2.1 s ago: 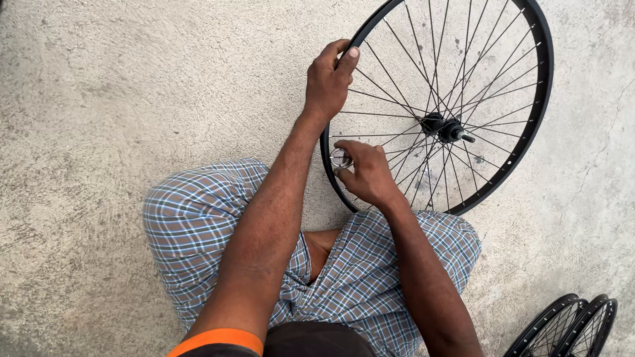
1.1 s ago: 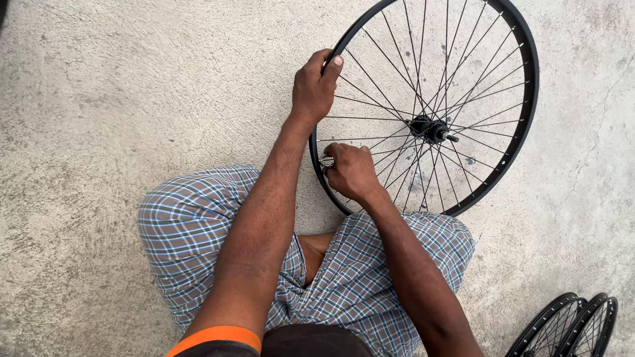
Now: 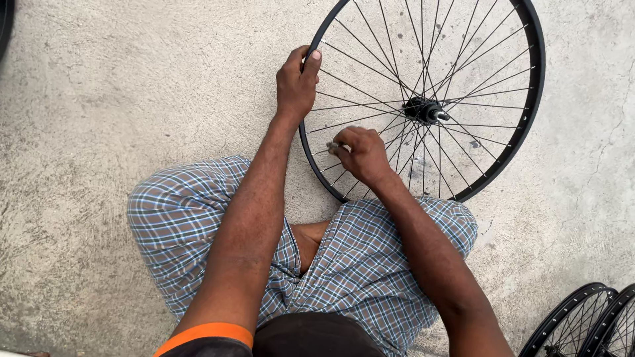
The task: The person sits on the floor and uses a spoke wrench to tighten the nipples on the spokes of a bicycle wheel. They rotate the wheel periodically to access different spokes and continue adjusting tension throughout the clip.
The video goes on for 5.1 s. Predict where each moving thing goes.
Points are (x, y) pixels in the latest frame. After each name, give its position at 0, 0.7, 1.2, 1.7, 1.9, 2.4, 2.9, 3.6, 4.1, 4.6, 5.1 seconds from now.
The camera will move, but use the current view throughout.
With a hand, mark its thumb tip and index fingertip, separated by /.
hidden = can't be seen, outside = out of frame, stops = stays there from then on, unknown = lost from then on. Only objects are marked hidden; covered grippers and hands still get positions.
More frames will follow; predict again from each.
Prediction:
round silver spoke wrench: (334, 148) (322, 152) (322, 150) (321, 150) (322, 151) (321, 148) (322, 147) (313, 128) stops
left hand: (321, 49)/(318, 49) (322, 48)/(322, 56) (321, 47)/(322, 58) (320, 49)/(321, 59) (323, 50)/(323, 61) (320, 49)/(321, 60) (319, 47)/(321, 59) (316, 43)/(320, 60) (316, 46)/(321, 62) stops
right hand: (333, 147)/(337, 144) (322, 155)/(319, 149) (320, 158)/(324, 153) (323, 159)/(325, 152) (326, 153)/(323, 146) (320, 161)/(322, 153) (319, 155)/(323, 144) (311, 139)/(312, 134) (312, 132)/(318, 122) (318, 131)/(318, 125) (310, 147)/(315, 137)

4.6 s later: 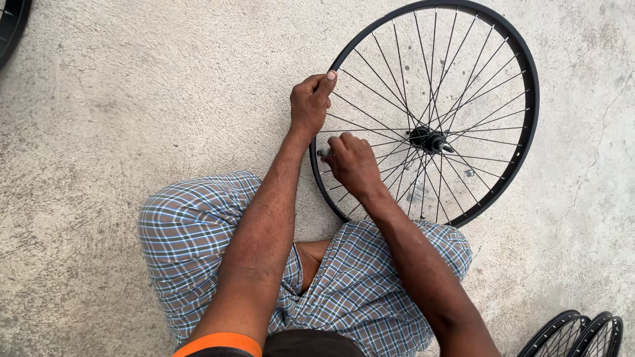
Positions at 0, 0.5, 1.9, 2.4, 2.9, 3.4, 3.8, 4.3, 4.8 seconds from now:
round silver spoke wrench: (324, 154) (325, 153) (336, 172) (329, 176) (333, 174) (333, 172) (338, 172) (330, 174) (332, 174)
left hand: (335, 73)/(336, 88) (334, 73)/(335, 89) (343, 85)/(334, 97) stops
right hand: (329, 151)/(329, 145) (322, 166)/(327, 157) (341, 172)/(334, 164) (332, 178)/(334, 168) (337, 172)/(336, 166) (335, 174)/(335, 168) (337, 176)/(339, 165) (336, 170)/(337, 167) (331, 175)/(334, 167)

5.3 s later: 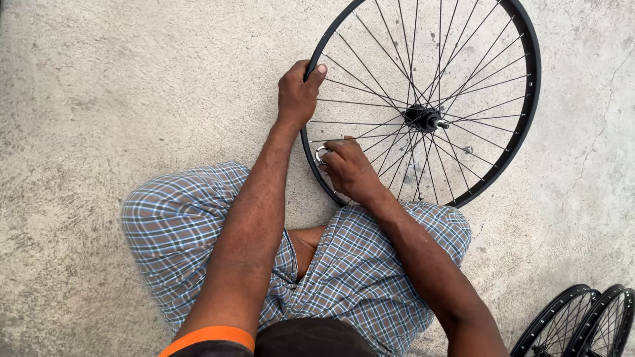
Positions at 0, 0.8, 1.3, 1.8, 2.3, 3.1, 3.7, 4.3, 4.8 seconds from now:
round silver spoke wrench: (322, 156) (317, 157) (317, 155) (329, 153) (318, 153) (314, 132) stops
left hand: (326, 63)/(321, 72) (314, 63)/(310, 81) (315, 63)/(311, 81) (319, 62)/(314, 74) (321, 52)/(317, 64) (310, 46)/(316, 68) (313, 48)/(316, 69) (319, 50)/(317, 67) (320, 49)/(316, 63)
right hand: (322, 168)/(324, 160) (315, 162)/(318, 153) (318, 165)/(320, 158) (327, 163)/(332, 149) (320, 162)/(318, 153) (313, 143)/(313, 133) (312, 144)/(319, 139) (319, 152)/(316, 127) (314, 145)/(314, 137)

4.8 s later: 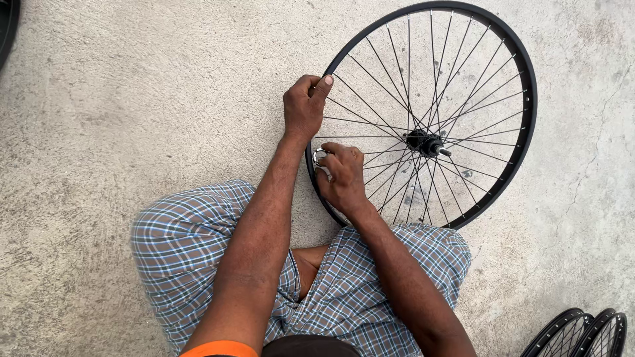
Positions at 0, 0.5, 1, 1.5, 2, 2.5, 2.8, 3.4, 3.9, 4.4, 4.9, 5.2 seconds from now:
round silver spoke wrench: (320, 157) (327, 165) (321, 168) (323, 166) (322, 166) (335, 181) (332, 177) (324, 177) stops
left hand: (332, 76)/(326, 88) (326, 95)/(319, 113) (330, 88)/(324, 106) (330, 87)/(323, 106) (328, 86)/(323, 102) (323, 102)/(316, 119) (328, 93)/(320, 115) stops
right hand: (321, 167)/(322, 160) (326, 165)/(325, 162) (320, 170)/(326, 160) (319, 172)/(322, 162) (322, 178)/(324, 170) (332, 185)/(332, 172) (333, 185)/(334, 179) (330, 185)/(324, 178) (325, 189)/(323, 173) (326, 178)/(328, 174) (324, 185)/(324, 172) (328, 190)/(324, 174)

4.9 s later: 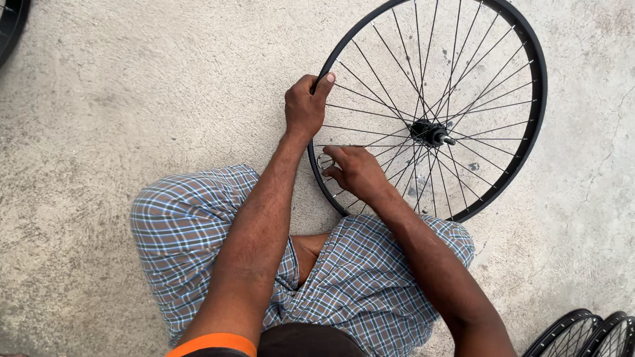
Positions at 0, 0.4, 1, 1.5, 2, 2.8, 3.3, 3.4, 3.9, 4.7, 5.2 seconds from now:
round silver spoke wrench: (326, 164) (324, 162) (339, 169) (327, 171) (323, 170) (325, 168) (332, 158) (339, 147) (325, 167) stops
left hand: (334, 77)/(325, 96) (332, 75)/(322, 95) (328, 95)/(317, 111) (330, 84)/(320, 107) (328, 84)/(320, 107) (330, 84)/(319, 108) (334, 71)/(326, 91) (334, 72)/(326, 93) (329, 82)/(319, 101) (332, 77)/(324, 94) (339, 69)/(331, 85)
right hand: (324, 170)/(324, 156) (328, 174)/(323, 158) (341, 173)/(338, 168) (328, 182)/(328, 167) (325, 184)/(324, 178) (329, 168)/(331, 162) (332, 167)/(336, 161) (338, 157)/(341, 152) (329, 176)/(331, 172) (322, 173)/(319, 154) (328, 170)/(331, 169)

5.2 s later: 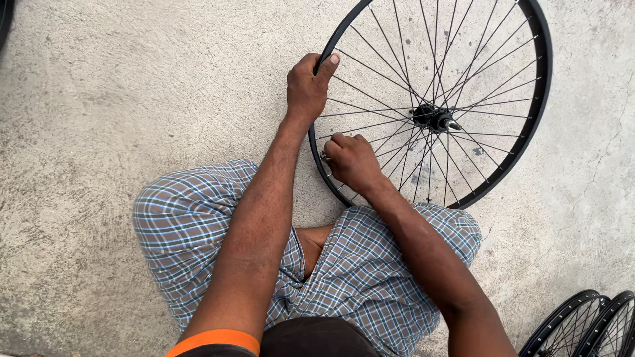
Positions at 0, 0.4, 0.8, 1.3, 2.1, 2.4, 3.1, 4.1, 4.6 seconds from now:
round silver spoke wrench: (326, 156) (331, 170) (343, 149) (332, 147) (324, 151) (327, 151) (325, 150) (345, 149) (327, 146)
left hand: (338, 54)/(330, 71) (327, 73)/(321, 90) (331, 65)/(325, 84) (331, 63)/(323, 86) (331, 62)/(324, 86) (331, 63)/(324, 86) (330, 63)/(322, 87) (329, 66)/(325, 81) (331, 61)/(327, 77)
right hand: (330, 159)/(333, 158) (338, 171)/(333, 165) (350, 151)/(348, 148) (336, 150)/(336, 145) (329, 151)/(332, 145) (334, 161)/(327, 143) (327, 161)/(329, 149) (343, 156)/(347, 151) (332, 146)/(329, 138)

